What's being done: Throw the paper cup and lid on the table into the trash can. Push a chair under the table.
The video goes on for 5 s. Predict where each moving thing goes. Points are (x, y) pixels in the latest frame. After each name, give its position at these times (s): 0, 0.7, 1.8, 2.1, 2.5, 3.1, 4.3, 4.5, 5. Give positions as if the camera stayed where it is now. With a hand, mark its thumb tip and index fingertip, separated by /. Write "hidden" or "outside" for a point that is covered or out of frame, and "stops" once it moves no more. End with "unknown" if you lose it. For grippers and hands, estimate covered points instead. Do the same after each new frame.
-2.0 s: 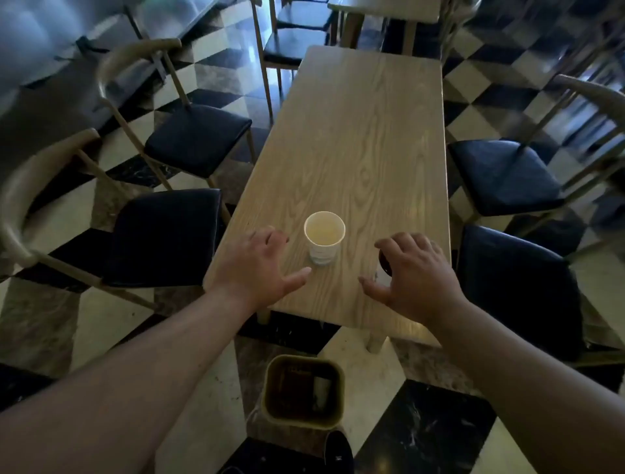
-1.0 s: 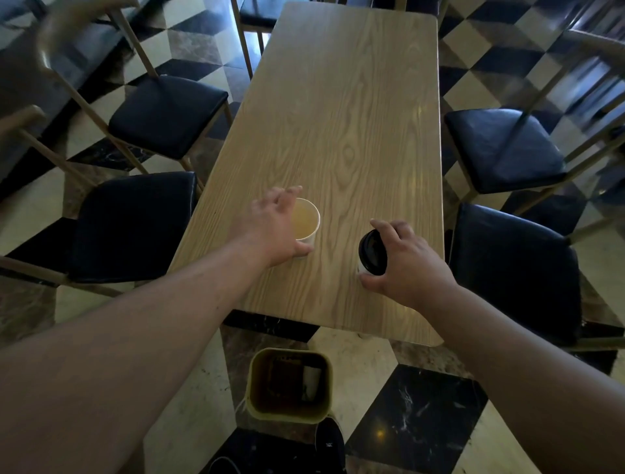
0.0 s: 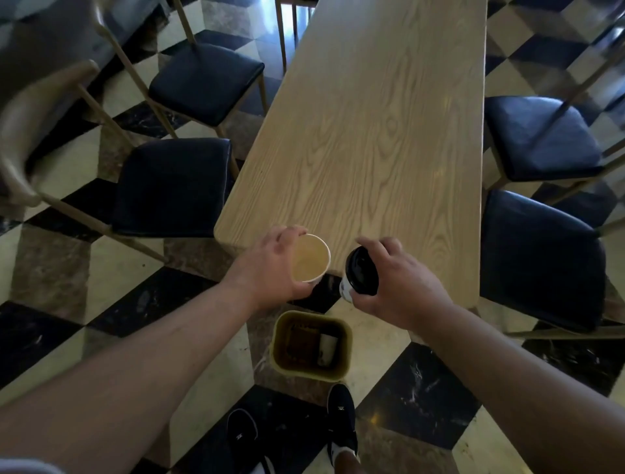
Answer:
open white paper cup: (308, 259) (273, 331) (288, 351) (289, 348) (264, 355) hidden hidden hidden hidden
paper cup with black lid: (359, 274) (329, 336) (324, 349) (323, 349) hidden hidden hidden hidden hidden
left hand: (315, 281)/(303, 228) (281, 350)/(269, 301) (283, 374)/(285, 333) (292, 371)/(285, 326) (222, 301)/(210, 257) outside outside outside outside
right hand: (349, 289)/(360, 233) (318, 353)/(325, 303) (316, 362)/(325, 322) (315, 365)/(326, 320) (242, 312)/(247, 266) outside outside outside outside

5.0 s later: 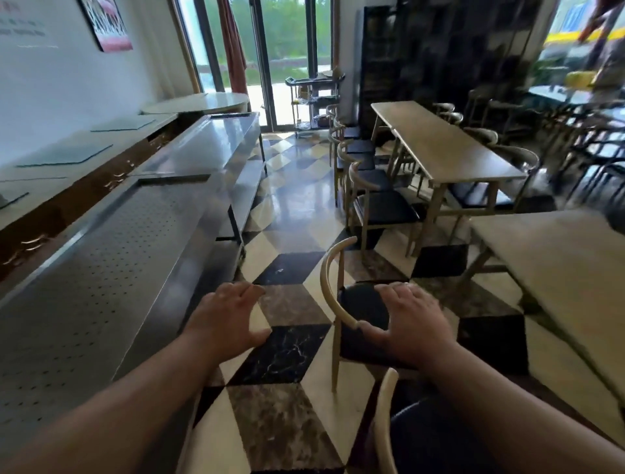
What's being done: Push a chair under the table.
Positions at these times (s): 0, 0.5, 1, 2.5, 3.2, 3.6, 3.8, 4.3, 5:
wooden chair with black seat: (369, 321) (369, 321) (369, 321) (392, 313) (429, 309) (453, 308) (461, 307) (471, 307) (481, 308)
left hand: (274, 331)/(264, 290) (314, 245)/(317, 223) (353, 223)/(364, 210) (350, 252)/(354, 257) (388, 250)/(395, 254) (412, 251)/(419, 254) (421, 251)/(428, 255) (439, 252)/(445, 256) (454, 252)/(460, 255)
right hand: (359, 319)/(377, 284) (362, 247)/(380, 238) (393, 231)/(415, 237) (353, 295)/(360, 299) (399, 291)/(407, 292) (428, 289)/(437, 292) (441, 288)/(449, 291) (463, 290)/(470, 291) (481, 292)/(488, 291)

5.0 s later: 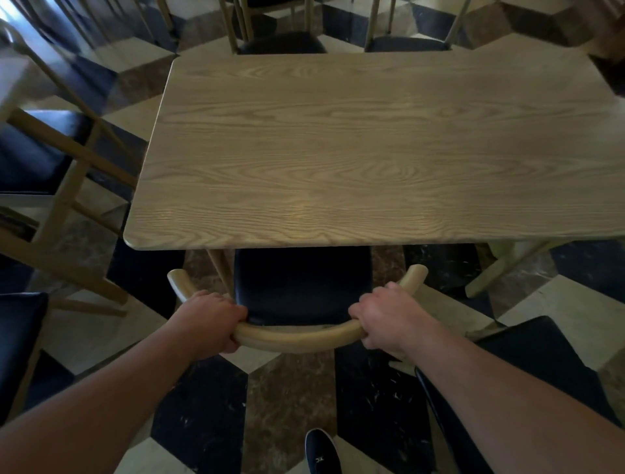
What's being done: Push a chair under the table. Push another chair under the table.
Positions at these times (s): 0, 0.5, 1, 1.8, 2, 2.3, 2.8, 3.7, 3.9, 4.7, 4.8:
wooden chair with black seat: (303, 285) (304, 271) (304, 271) (304, 271) (304, 271) (304, 271) (304, 271) (304, 271) (304, 271) (304, 271) (299, 275)
wooden chair with black seat: (532, 381) (532, 381) (532, 381) (532, 381) (532, 381) (530, 428) (493, 374) (452, 303) (446, 291) (441, 272) (442, 271)
left hand: (236, 342)/(242, 323) (271, 354)/(270, 300) outside/(437, 451) outside outside outside outside (526, 431)/(512, 391) (514, 394)/(500, 358) (430, 312)/(428, 267) (408, 309)/(399, 278)
right hand: (361, 338)/(359, 322) (366, 351)/(366, 303) outside outside outside outside outside outside (619, 414)/(614, 391) (566, 359)/(563, 339) (545, 352)/(537, 330)

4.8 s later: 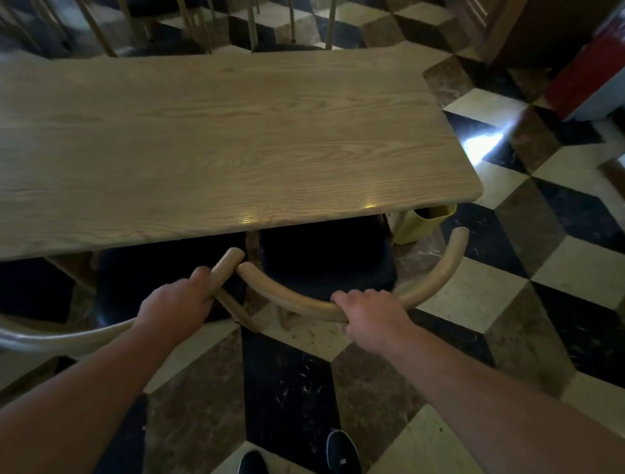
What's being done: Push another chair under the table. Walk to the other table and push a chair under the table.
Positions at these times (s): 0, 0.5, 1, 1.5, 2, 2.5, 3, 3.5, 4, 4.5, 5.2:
wooden chair with black seat: (156, 281) (157, 289) (158, 91) stops
wooden chair with black seat: (329, 261) (326, 262) (354, 174) stops
left hand: (215, 297)/(207, 268) (201, 325)/(193, 298) (313, 240)/(306, 179) outside outside outside outside outside outside outside outside
right hand: (341, 318)/(337, 299) (342, 318)/(337, 300) (397, 266)/(425, 211) outside outside outside outside outside outside outside outside

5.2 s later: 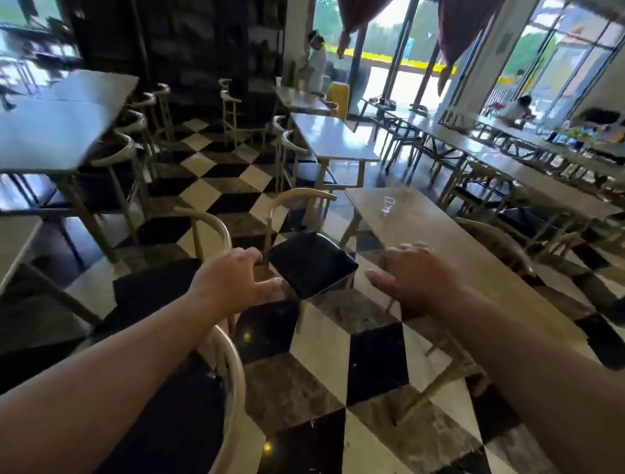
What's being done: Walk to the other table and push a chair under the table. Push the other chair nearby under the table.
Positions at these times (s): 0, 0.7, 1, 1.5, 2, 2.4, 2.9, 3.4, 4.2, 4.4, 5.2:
wooden chair with black seat: (166, 420) (166, 420) (166, 420) (160, 446) (129, 451) (81, 467) outside outside outside outside outside
left hand: (284, 279)/(261, 256) (196, 351)/(163, 356) (196, 428)/(161, 445) (237, 443)/(202, 464) (199, 450)/(181, 461) (134, 469)/outside outside outside outside outside (182, 252)/(161, 251)
right hand: (363, 269)/(379, 269) (237, 293)/(232, 288) (218, 333)/(206, 331) (244, 383)/(233, 380) (209, 367)/(199, 366) (158, 383)/(147, 379) (96, 395)/(85, 390) (49, 407)/(35, 406) (26, 415)/(13, 414) (27, 414)/(5, 414) (195, 230)/(184, 223)

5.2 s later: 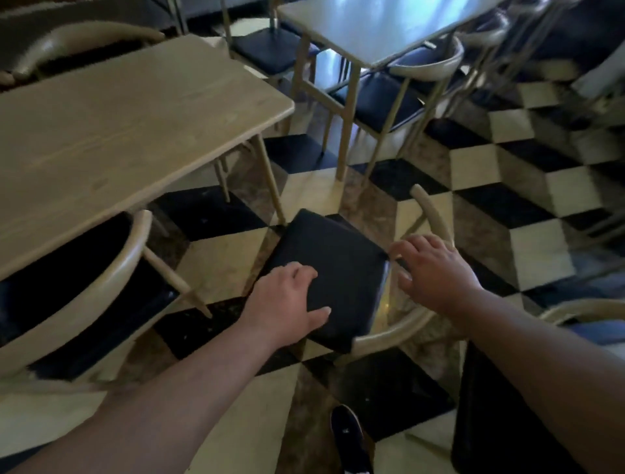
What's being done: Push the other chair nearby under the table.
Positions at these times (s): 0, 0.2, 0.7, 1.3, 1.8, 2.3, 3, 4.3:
wooden chair with black seat: (83, 298) (83, 298) (83, 298) (83, 298) (83, 298) (83, 298) (83, 298) (108, 324)
wooden chair with black seat: (330, 279) (330, 279) (318, 285) (273, 259) (242, 236) (234, 221) (233, 215) (241, 216)
left hand: (333, 303)/(315, 266) (402, 283)/(381, 253) (439, 318)/(421, 296) (304, 306)/(295, 298) (237, 262)/(231, 252) (215, 226)/(210, 218) (212, 211)/(205, 201) (149, 243)/(135, 246)
right hand: (394, 272)/(392, 242) (444, 256)/(435, 231) (448, 278)/(426, 257) (351, 271)/(342, 262) (294, 236)/(289, 228) (270, 206)/(267, 199) (265, 192)/(262, 184) (194, 216)/(194, 208)

